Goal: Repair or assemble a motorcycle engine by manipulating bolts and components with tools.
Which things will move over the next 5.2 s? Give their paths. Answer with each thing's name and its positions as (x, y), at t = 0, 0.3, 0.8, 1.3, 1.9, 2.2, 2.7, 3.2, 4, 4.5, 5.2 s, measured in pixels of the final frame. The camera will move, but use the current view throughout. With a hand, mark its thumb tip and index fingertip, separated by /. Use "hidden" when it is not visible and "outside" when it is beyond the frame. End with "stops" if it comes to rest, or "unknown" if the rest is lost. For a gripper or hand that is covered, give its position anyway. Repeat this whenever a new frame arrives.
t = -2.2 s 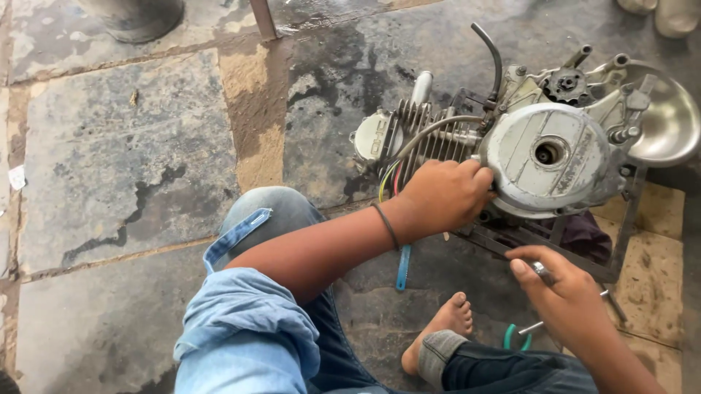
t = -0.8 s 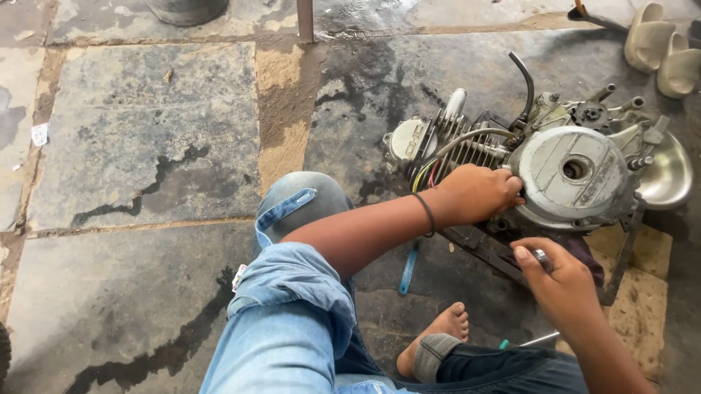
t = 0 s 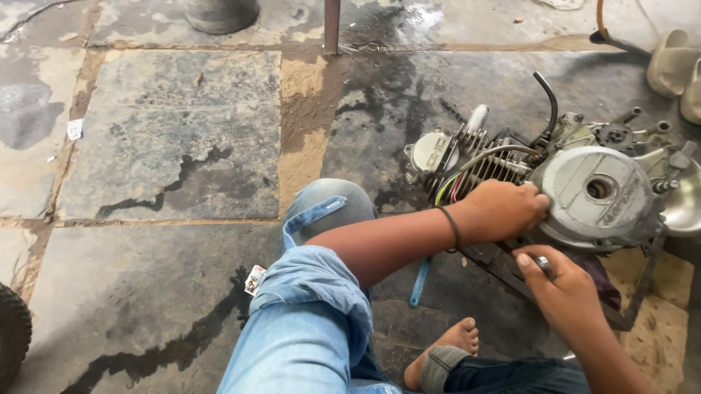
silver ring spanner: (544, 265) (555, 271) (559, 275) (564, 282) (567, 290) (562, 292) (574, 273) (608, 228) (612, 237) (625, 234) (614, 234)
left hand: (536, 215)/(530, 205) (538, 216)/(529, 203) (530, 215)/(529, 211) (525, 218)/(529, 211) (534, 211)/(528, 205) (533, 209)/(531, 214) (526, 207)/(526, 222) (503, 198)/(516, 224) (524, 213)/(539, 228) (543, 216)/(542, 237) (540, 217)/(540, 231)
right hand: (520, 258)/(520, 253) (529, 265)/(523, 262) (532, 270)/(522, 267) (535, 276)/(527, 273) (536, 281)/(530, 277) (536, 282)/(532, 278) (538, 251)/(550, 240) (539, 228)/(537, 218) (557, 248)/(541, 228) (578, 253)/(552, 227) (580, 254)/(560, 232)

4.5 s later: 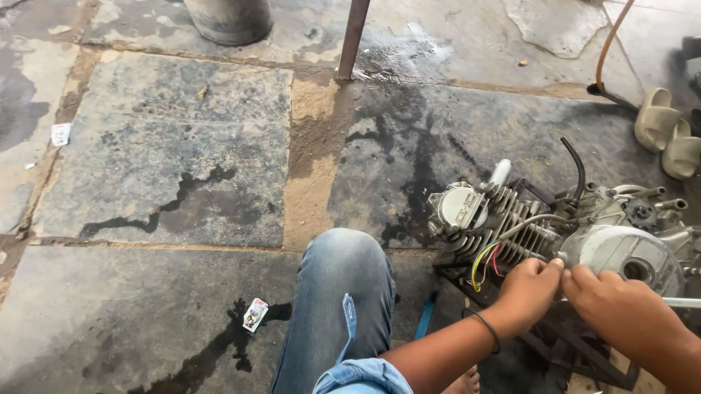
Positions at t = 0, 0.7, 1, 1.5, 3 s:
silver ring spanner: (666, 302) (656, 302) (656, 302) (661, 302) outside
left hand: (559, 260)/(555, 281) (556, 262)/(552, 274) (553, 261)/(549, 273) (551, 257)/(547, 270) (533, 267)/(528, 260)
right hand: (593, 301)/(566, 272) (595, 302)/(574, 277) (593, 309)/(570, 282) (586, 301)/(572, 283) outside

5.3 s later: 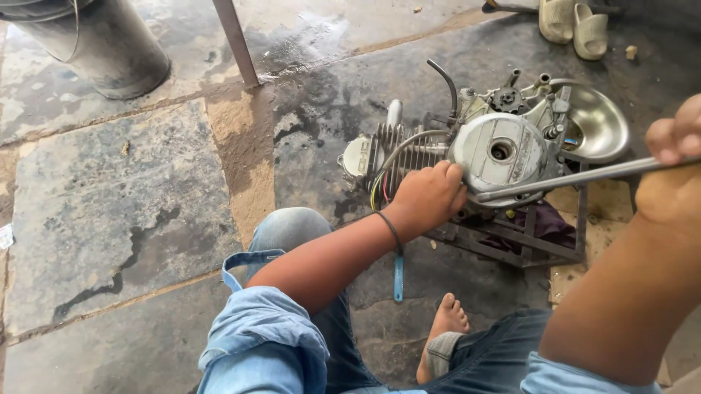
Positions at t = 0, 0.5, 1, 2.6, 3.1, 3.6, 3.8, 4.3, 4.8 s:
T-handle socket wrench: hidden (593, 172) hidden (564, 132) (539, 135) (487, 175) (499, 179) (506, 193) (492, 158)
left hand: (464, 190)/(452, 179) (469, 192)/(458, 183) (478, 181)/(460, 182) (468, 186)/(465, 172) (463, 173)/(461, 164) (457, 178)/(451, 174) (462, 184)/(462, 177) (467, 188)/(452, 171) (458, 185)/(448, 171)

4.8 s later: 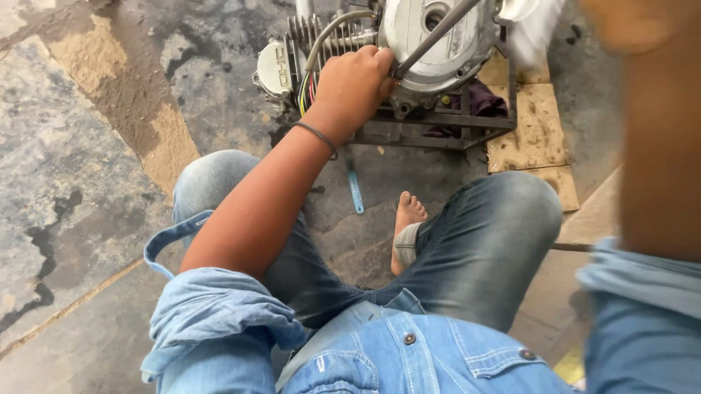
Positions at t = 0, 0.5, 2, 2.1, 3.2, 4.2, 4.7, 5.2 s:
T-handle socket wrench: (444, 27) hidden outside outside outside (464, 4) (458, 11) (432, 32)
left hand: (395, 81)/(382, 65) (467, 13)/(451, 2) outside (459, 4)/outside (465, 11)/outside (447, 30)/outside (435, 40)/(444, 17) (441, 42)/outside
right hand: (623, 25)/(536, 39) (616, 73)/(568, 74) outside outside outside (611, 9)/outside outside outside

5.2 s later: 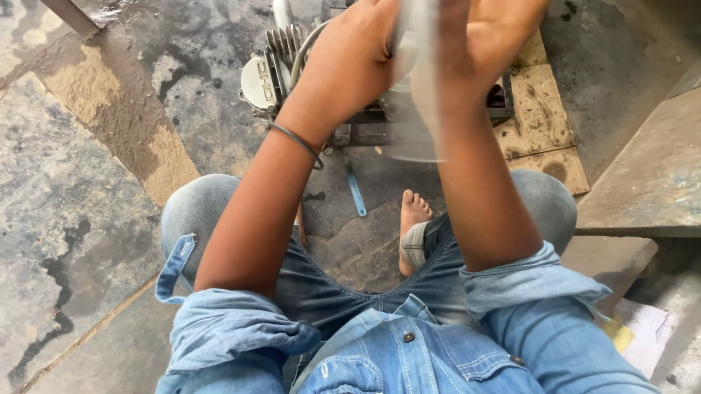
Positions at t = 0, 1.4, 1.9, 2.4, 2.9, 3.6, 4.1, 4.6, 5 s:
T-handle socket wrench: (407, 44) outside outside outside (361, 11) outside outside (408, 8) (403, 11)
left hand: (419, 51)/(413, 3) (394, 35)/(359, 23) (387, 19)/(364, 24) (383, 17)/(363, 24) (387, 22)/(368, 19) (394, 9)/(376, 10) (402, 9)/outside (421, 36)/(405, 42) (416, 36)/(408, 24)
right hand: (443, 10)/outside (355, 109)/(373, 73) (358, 93)/(376, 82) (359, 92)/(377, 80) (363, 90)/(379, 88) (358, 76)/(383, 47) (411, 72)/outside outside outside

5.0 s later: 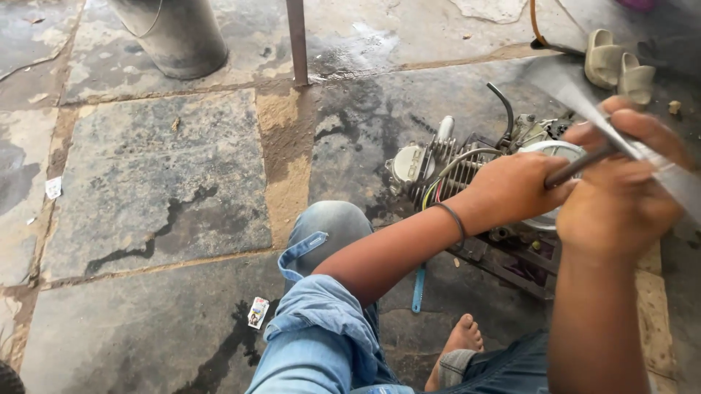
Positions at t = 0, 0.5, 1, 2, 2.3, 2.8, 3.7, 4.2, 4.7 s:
T-handle socket wrench: (575, 167) (569, 178) (600, 197) (616, 183) (628, 198) (622, 202) (595, 177) (588, 163) (623, 205)
left hand: (572, 187)/(567, 176) (578, 196)/(555, 189) (569, 207)/(562, 189) (603, 205)/(630, 156) (584, 201)/(629, 181) (575, 211)/(617, 174) (596, 187)/(607, 152) (592, 179)/(590, 149) (589, 212)/(601, 187)
right hand: (687, 166)/(631, 151) (675, 231)/(682, 202) (698, 188)/(625, 182) (689, 174)/(667, 179) outside/(655, 163) outside/(658, 164) (604, 190)/(700, 144) (575, 156)/(660, 150) outside/(684, 160)

